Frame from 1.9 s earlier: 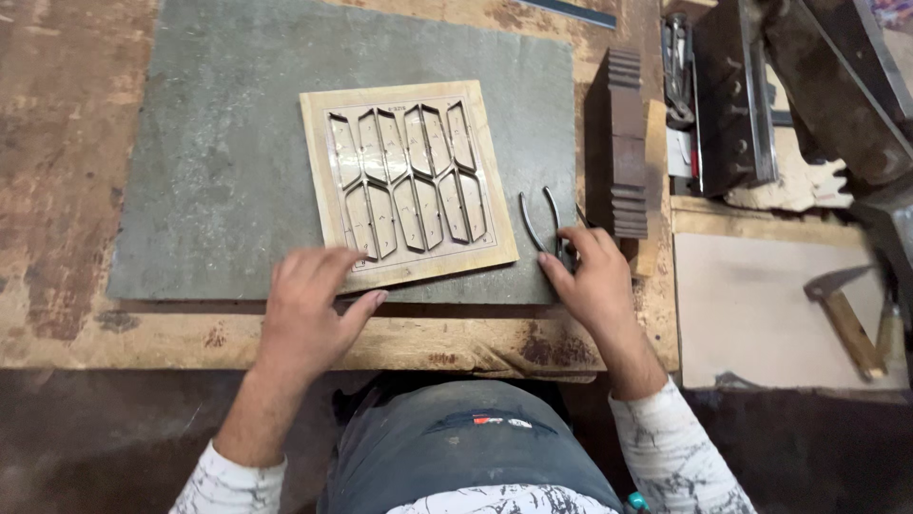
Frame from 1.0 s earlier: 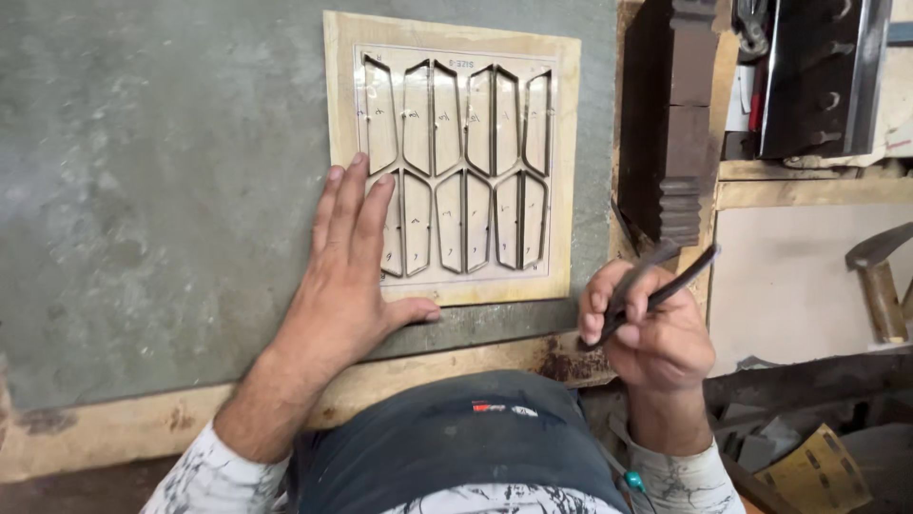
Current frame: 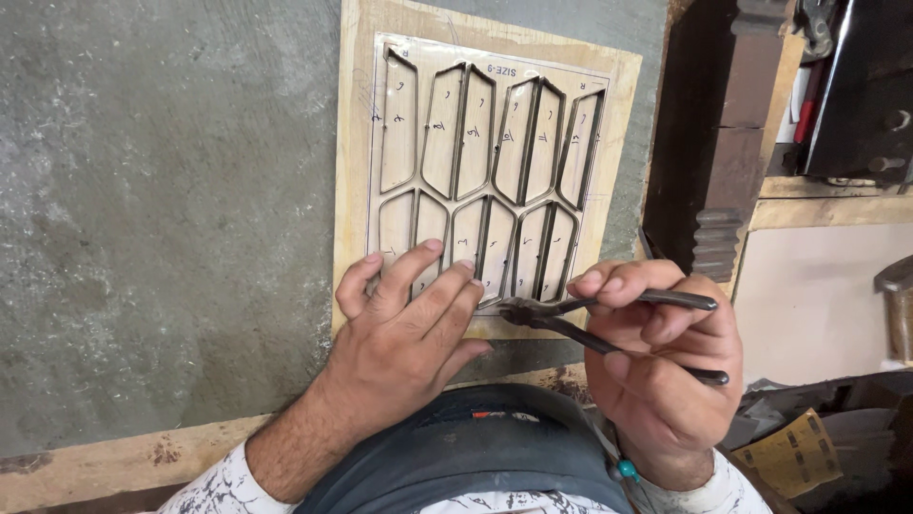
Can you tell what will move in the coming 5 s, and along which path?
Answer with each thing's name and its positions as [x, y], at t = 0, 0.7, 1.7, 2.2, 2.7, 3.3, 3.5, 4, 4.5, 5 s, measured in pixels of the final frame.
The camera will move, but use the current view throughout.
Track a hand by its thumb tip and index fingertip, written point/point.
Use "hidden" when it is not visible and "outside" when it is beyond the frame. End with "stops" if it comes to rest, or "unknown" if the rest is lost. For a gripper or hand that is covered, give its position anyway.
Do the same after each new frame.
dark metal pliers: [588, 320] [593, 313] [582, 318] [577, 332] [570, 330] [556, 263] [599, 258] [570, 294] [573, 306] [567, 339]
left hand: [482, 350]/[477, 292] [478, 359]/[468, 302] [485, 330]/[482, 298] [487, 332]/[481, 301] [489, 332]/[482, 301] [484, 351]/[484, 292] stops
right hand: [623, 358]/[656, 341] [624, 351]/[660, 337] [599, 336]/[625, 353] [584, 345]/[630, 353] [577, 341]/[619, 311] [563, 259]/[544, 241] [636, 255]/[674, 205] [594, 306]/[622, 299] [588, 306]/[616, 325] [578, 336]/[623, 335]

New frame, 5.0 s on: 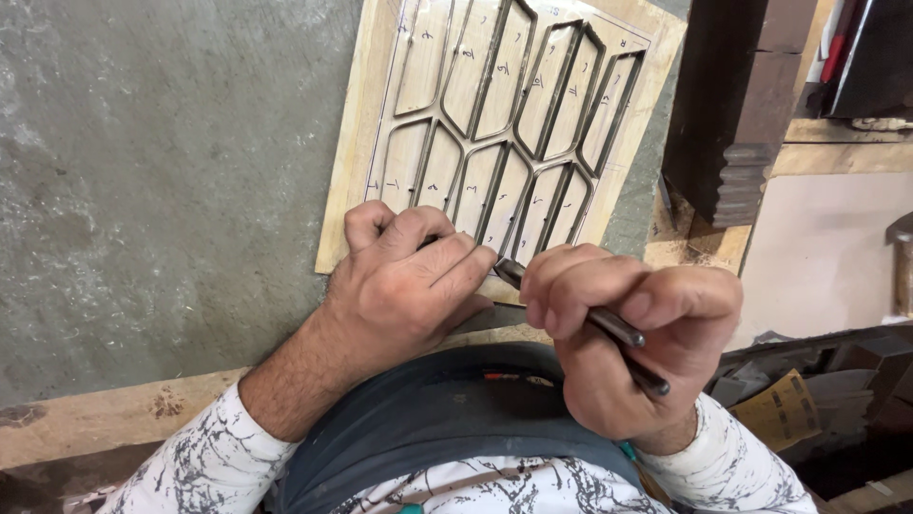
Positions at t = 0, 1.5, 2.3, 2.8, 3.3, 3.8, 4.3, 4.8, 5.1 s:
dark metal pliers: [578, 310] [581, 259] [572, 308] [566, 199] [595, 241] [583, 254] [580, 274] [547, 204] [644, 224]
left hand: [488, 307]/[487, 256] [488, 301]/[490, 241] [492, 296]/[488, 249] [490, 309]/[494, 238] [491, 302]/[493, 240] [491, 301]/[490, 246] [495, 301]/[489, 257] [493, 315]/[487, 254] [486, 310]/[476, 267]
right hand: [587, 303]/[643, 310] [603, 263]/[662, 254] [573, 308]/[592, 307] [594, 195]/[598, 104] [631, 255]/[679, 218] [611, 257]/[656, 249] [599, 277]/[653, 234] [559, 191]/[534, 132] [693, 202]/[763, 174]

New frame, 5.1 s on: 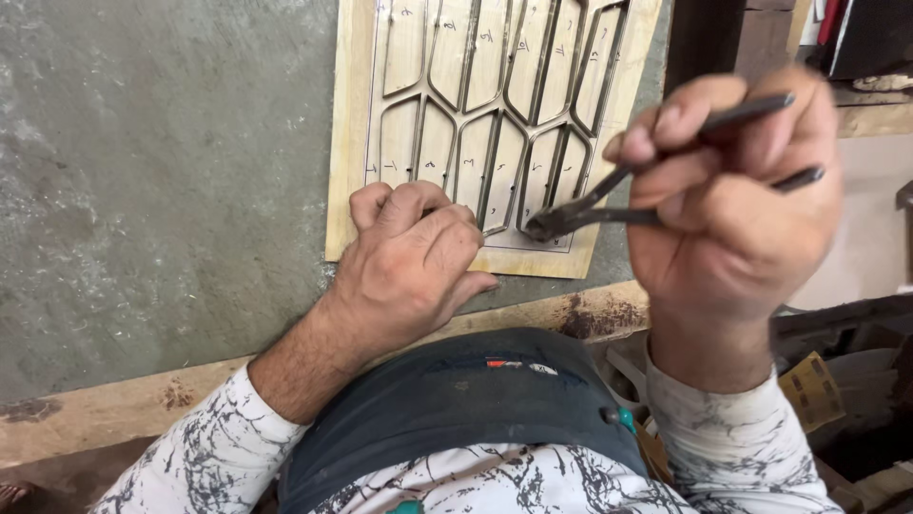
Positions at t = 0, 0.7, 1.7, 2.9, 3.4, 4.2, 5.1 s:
dark metal pliers: [642, 188] [585, 216] [572, 231] [579, 191] [590, 265] [583, 262] [571, 196]
right hand: [693, 164]/[762, 128] [609, 228]/[664, 200] [591, 235]/[649, 230] [604, 172]/[624, 132] [621, 274]/[667, 249] [589, 300]/[651, 279] [604, 211]/[631, 154]

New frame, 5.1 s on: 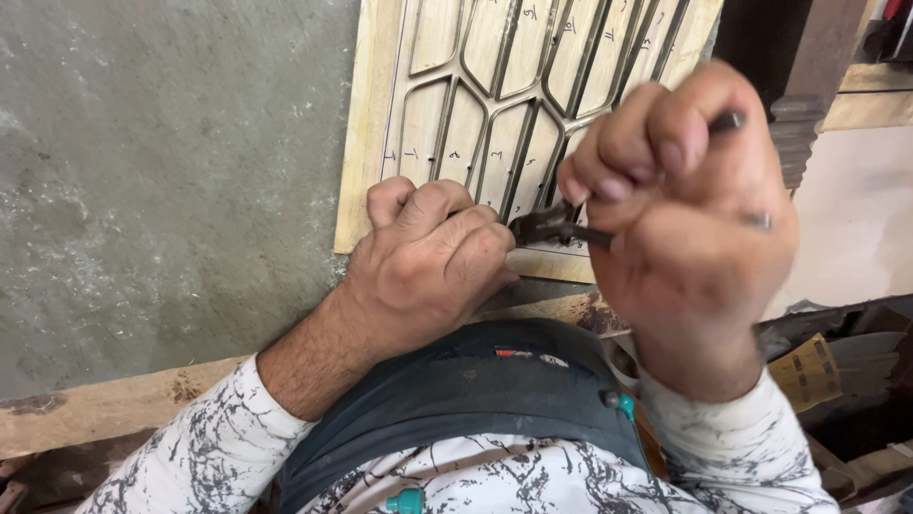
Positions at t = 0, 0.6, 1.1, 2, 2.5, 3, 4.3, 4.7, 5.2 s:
dark metal pliers: [613, 208] [650, 195] [614, 273] [603, 296] [607, 286] [598, 292] [607, 296] [601, 297] [566, 320]
right hand: [648, 224]/[690, 169] [702, 222]/[732, 54] [622, 304]/[706, 268] [591, 336]/[674, 343] [609, 327]/[701, 298] [602, 332]/[682, 333] [618, 334]/[701, 327] [606, 335]/[682, 340] [546, 432]/[608, 429]

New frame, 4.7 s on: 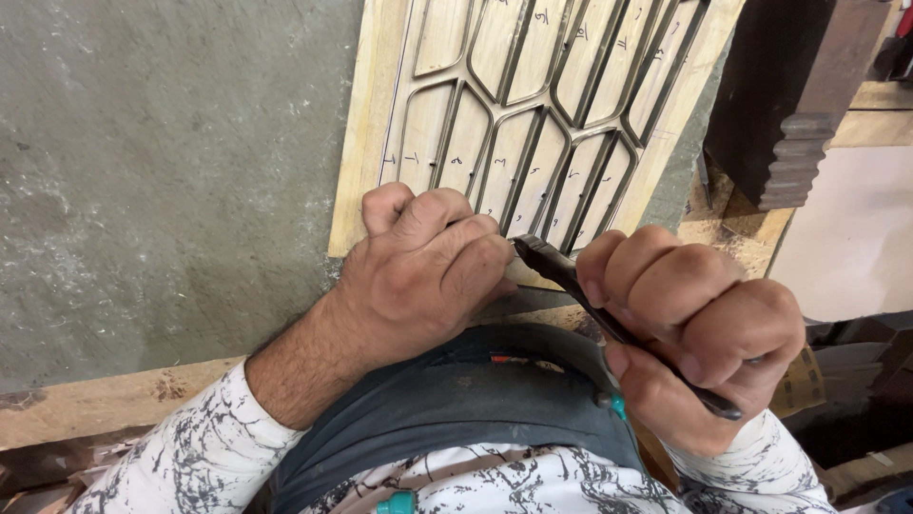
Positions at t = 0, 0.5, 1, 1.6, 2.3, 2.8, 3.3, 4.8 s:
dark metal pliers: [618, 308] [578, 329] [631, 303] [613, 312] [577, 326] [630, 299] [623, 303] [599, 313]
right hand: [620, 346]/[704, 355] [556, 444]/[623, 443] [633, 348]/[734, 336] [619, 350]/[706, 356] [577, 452]/[603, 444] [636, 337]/[735, 328] [626, 338]/[714, 348] [597, 368]/[654, 404]

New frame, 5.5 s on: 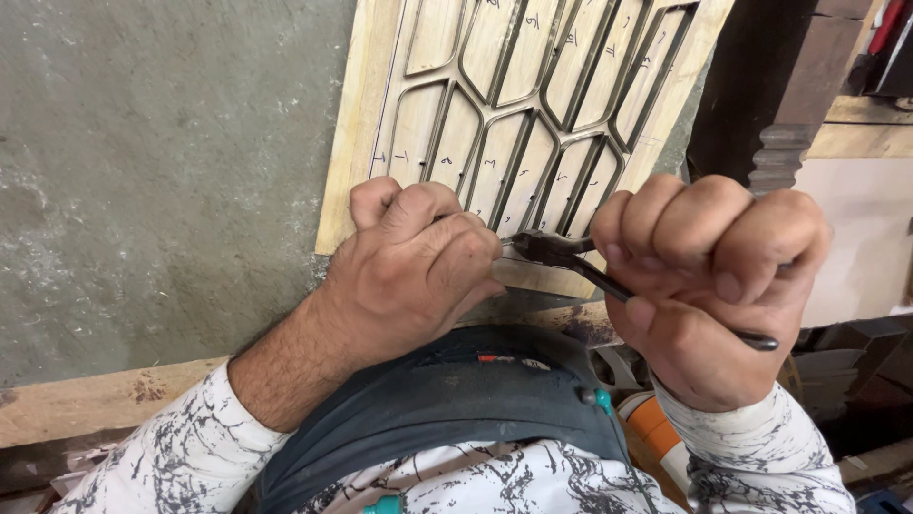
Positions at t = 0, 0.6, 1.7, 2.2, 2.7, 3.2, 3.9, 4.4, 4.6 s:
dark metal pliers: [623, 268] [636, 221] [624, 259] [639, 214] [623, 257] [624, 260] [635, 239] [619, 268] [616, 268]
right hand: [656, 307]/[744, 278] [687, 261]/[752, 155] [661, 261]/[741, 252] [702, 219]/[753, 135] [677, 297]/[756, 225] [661, 292]/[740, 260] [696, 258]/[758, 180] [662, 315]/[737, 250] [646, 307]/[733, 253]

